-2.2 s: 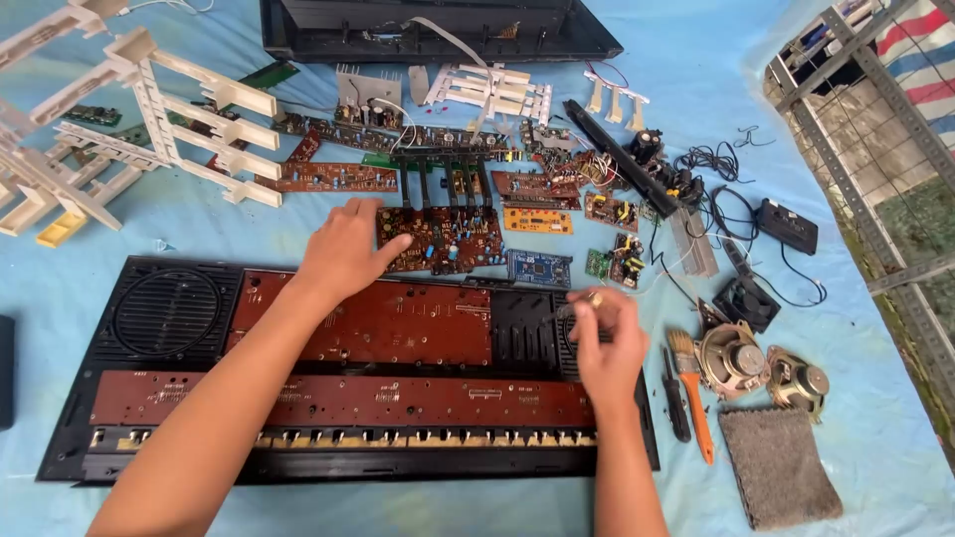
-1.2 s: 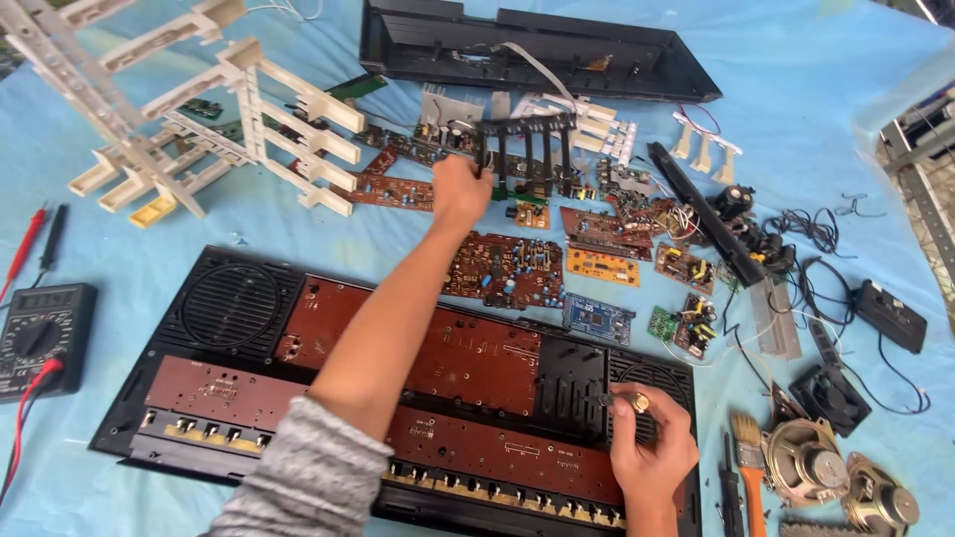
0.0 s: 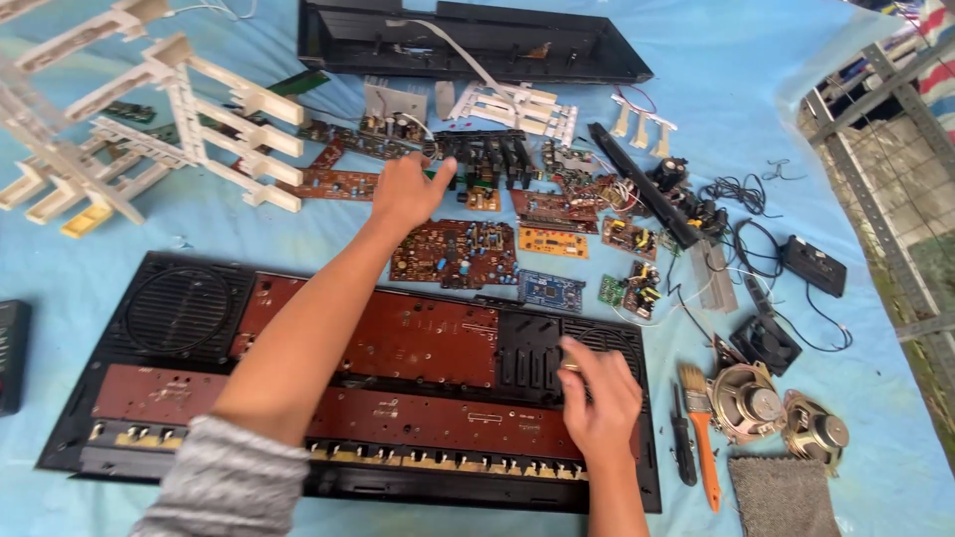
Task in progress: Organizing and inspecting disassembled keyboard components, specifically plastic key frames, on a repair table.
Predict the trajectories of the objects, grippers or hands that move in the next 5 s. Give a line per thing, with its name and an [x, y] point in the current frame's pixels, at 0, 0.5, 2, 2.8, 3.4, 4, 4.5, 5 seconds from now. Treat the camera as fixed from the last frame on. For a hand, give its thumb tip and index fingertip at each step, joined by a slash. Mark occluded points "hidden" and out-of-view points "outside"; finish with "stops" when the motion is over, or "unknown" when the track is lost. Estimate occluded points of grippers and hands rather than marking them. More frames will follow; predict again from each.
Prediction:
clear-handled tester screwdriver: [569, 364] [505, 374] [501, 400] [501, 398] [506, 401] stops
large joined white key frames: [52, 101] [52, 101] [52, 101] [4, 86] [272, 55] [422, 114] [456, 58] outside
left hand: [455, 166]/[429, 162] [443, 154]/[436, 191] outside [7, 99]/[2, 92] [259, 92]/[251, 75] [439, 164]/[441, 154] [437, 80]/[442, 42] outside
right hand: [566, 376]/[563, 345] [503, 380]/[492, 354] [501, 382]/[497, 356] [498, 383]/[491, 366] [505, 382]/[496, 368] [509, 373]/[495, 367] [508, 382]/[500, 364] [505, 386]/[497, 367]

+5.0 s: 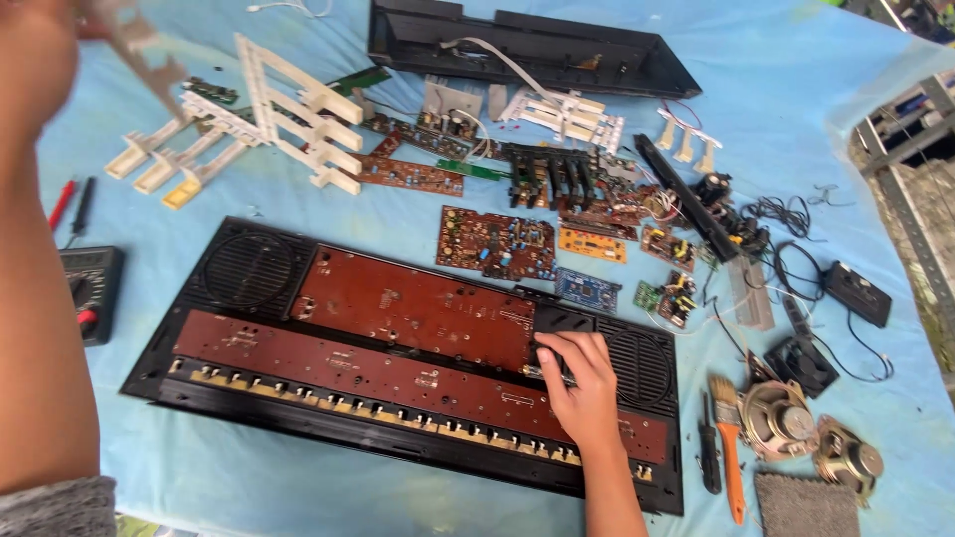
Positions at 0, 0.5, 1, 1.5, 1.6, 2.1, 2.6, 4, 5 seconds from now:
clear-handled tester screwdriver: [540, 373] [544, 372] [543, 372] [544, 373] [544, 371] [545, 372] [543, 372] [576, 378] [576, 378]
large joined white key frames: [134, 45] [141, 65] [148, 91] [171, 81] [172, 79] stops
left hand: outside [150, 107]/[148, 92] [154, 116]/[141, 123] [164, 110]/[146, 103] [165, 109]/[148, 98] [174, 121]/[88, 66] [203, 197]/[147, 172] [196, 210]/[143, 176] [172, 205]/[150, 188]
right hand: [542, 354]/[535, 338] [545, 351]/[538, 339] [544, 351]/[538, 337] [545, 351]/[539, 337] [545, 350]/[539, 337] [547, 351]/[540, 337] [545, 351]/[539, 338] [630, 157]/[631, 161] [606, 137]/[603, 121]

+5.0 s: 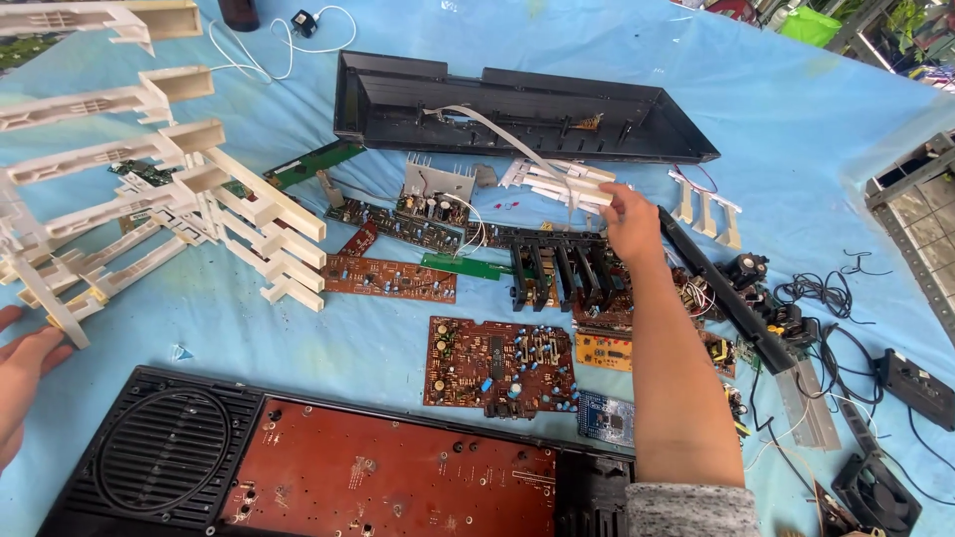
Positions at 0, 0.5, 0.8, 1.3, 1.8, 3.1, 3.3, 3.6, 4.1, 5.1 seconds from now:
white three-key frame, yellowed keys: [564, 182] [566, 172] [576, 172] [589, 169] [578, 172] [621, 175] [630, 186] [772, 181] [835, 481] [677, 527]
white three-key frame: [586, 194] [591, 188] [588, 189] [587, 193] [589, 187] [645, 188] [659, 189] [826, 175] [920, 471] [732, 505]
grey ribbon cable: [507, 136] [507, 136] [507, 136] [507, 136] [507, 136] [507, 136] [507, 136] [507, 136] [507, 136] [527, 167]
right hand: [605, 208]/[601, 189] [616, 183]/[630, 197] [634, 165]/[642, 187] [643, 164]/[642, 196] [624, 185]/[649, 179] [677, 189]/[699, 185] [692, 182]/[711, 171] [799, 208]/[809, 187] outside outside

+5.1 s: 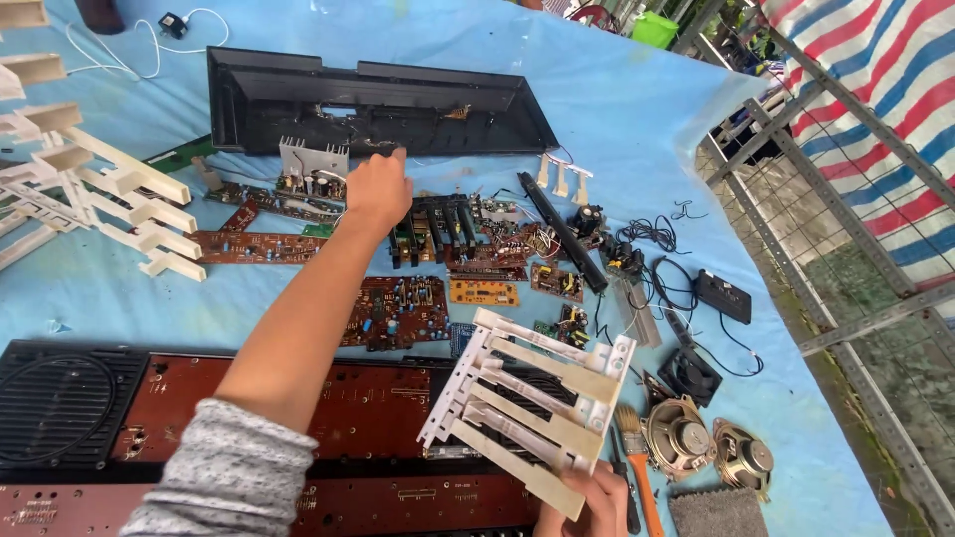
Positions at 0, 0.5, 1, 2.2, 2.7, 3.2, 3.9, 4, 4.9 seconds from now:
white three-key frame, yellowed keys: [515, 410] [502, 405] [496, 412] [356, 362] [396, 334] [198, 272] [244, 272] [240, 281] [312, 290]
white three-key frame: [555, 388] [543, 385] [536, 389] [412, 330] [490, 317] [530, 285] [555, 325] [546, 327] [502, 340]
grey ribbon cable: [397, 154] [398, 209] stops
right hand: [557, 472]/[563, 470] [567, 464]/[564, 455] [561, 464]/[562, 455] [412, 449]/[390, 403] [438, 424]/[503, 322] [555, 358]/[554, 284] [509, 342]/[523, 308] [501, 346]/[509, 310] [445, 388]/[450, 338]

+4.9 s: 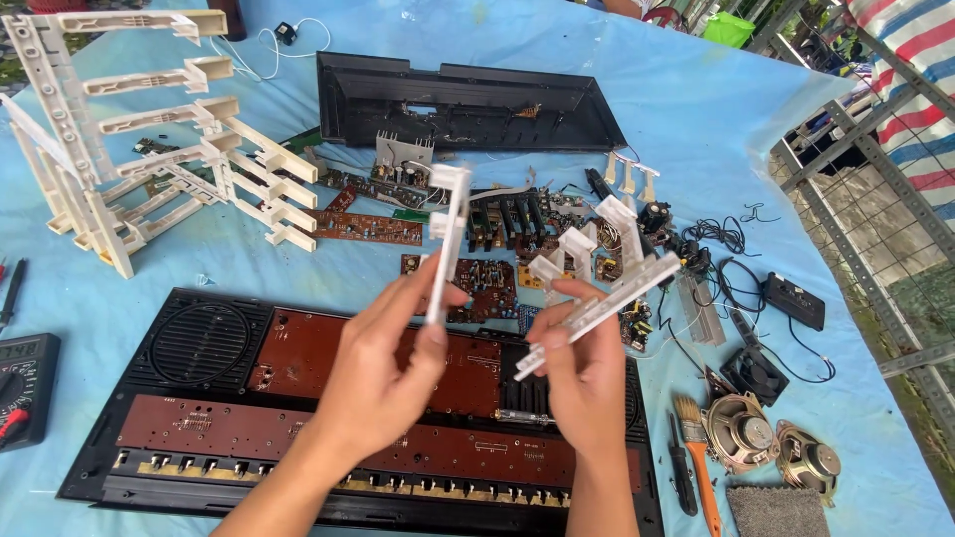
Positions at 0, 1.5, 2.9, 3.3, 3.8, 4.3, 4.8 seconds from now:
white three-key frame, yellowed keys: [445, 239] [400, 332] [487, 362] [489, 363] [489, 362] [473, 357] [445, 341]
white three-key frame: [597, 291] [594, 322] [630, 321] [630, 313] [636, 312] [609, 329] [528, 325]
left hand: [441, 324]/[446, 252] [360, 291]/[358, 292] [445, 324]/[435, 326] [445, 324]/[430, 327] [443, 322]/[435, 320] [438, 318]/[421, 334] [418, 297]/[421, 295]
right hand: [546, 327]/[547, 291] [650, 342]/[641, 326] [663, 323]/[672, 338] [661, 305]/[638, 330] [672, 308]/[655, 358] [656, 338]/[662, 371] [583, 337]/[569, 377]

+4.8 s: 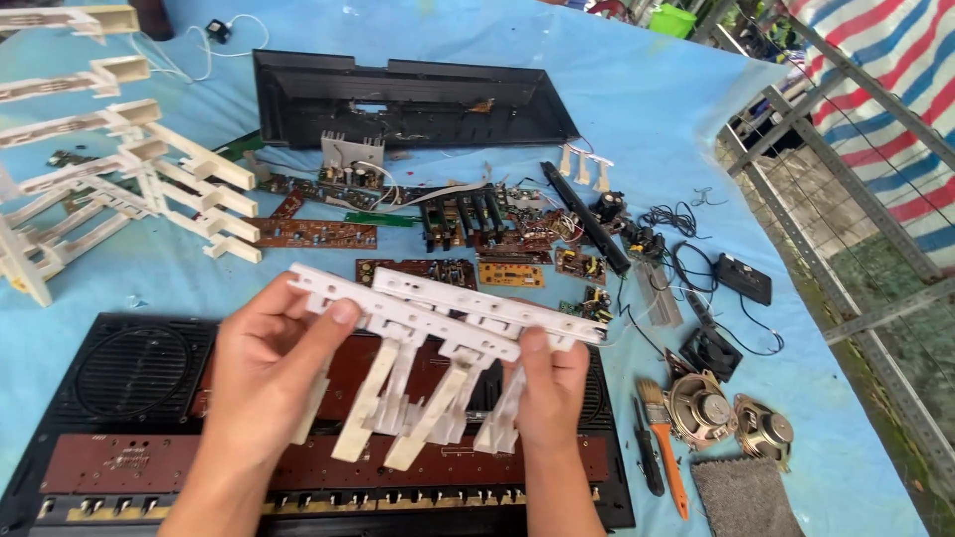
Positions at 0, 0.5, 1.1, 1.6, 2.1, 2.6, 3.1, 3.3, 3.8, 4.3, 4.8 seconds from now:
white three-key frame, yellowed keys: [385, 355] [363, 379] [357, 400] [309, 332] [300, 336] [318, 329] [313, 335] [314, 333] [333, 339] [291, 342] [302, 350]
white three-key frame: [477, 328] [436, 331] [414, 336] [341, 260] [325, 270] [343, 273] [339, 276] [337, 273] [362, 269] [323, 259] [341, 259]
white three-key frame, cream keys: [586, 164] [586, 164] [586, 164] [586, 164] [585, 156] [583, 155] [598, 163] [615, 156] [683, 158] [630, 236] [647, 233]
left hand: [352, 311]/[355, 309] [323, 317]/[367, 287] [316, 341]/[345, 329] [242, 281]/[271, 268] [233, 309]/[243, 308] [261, 304]/[275, 296] [255, 313]/[262, 303] [254, 307]/[266, 300] [273, 302]/[290, 281] [207, 299]/[225, 253] [219, 295]/[247, 253]
right hand: [532, 336]/[522, 378] [504, 333]/[453, 320] [479, 347]/[438, 347] [612, 184]/[600, 187] [598, 167]/[593, 160] [579, 168]/[576, 168] [608, 167]/[609, 167] [633, 163]/[637, 164] [709, 242]/[726, 225] [681, 324]/[700, 303] [682, 331]/[695, 313]

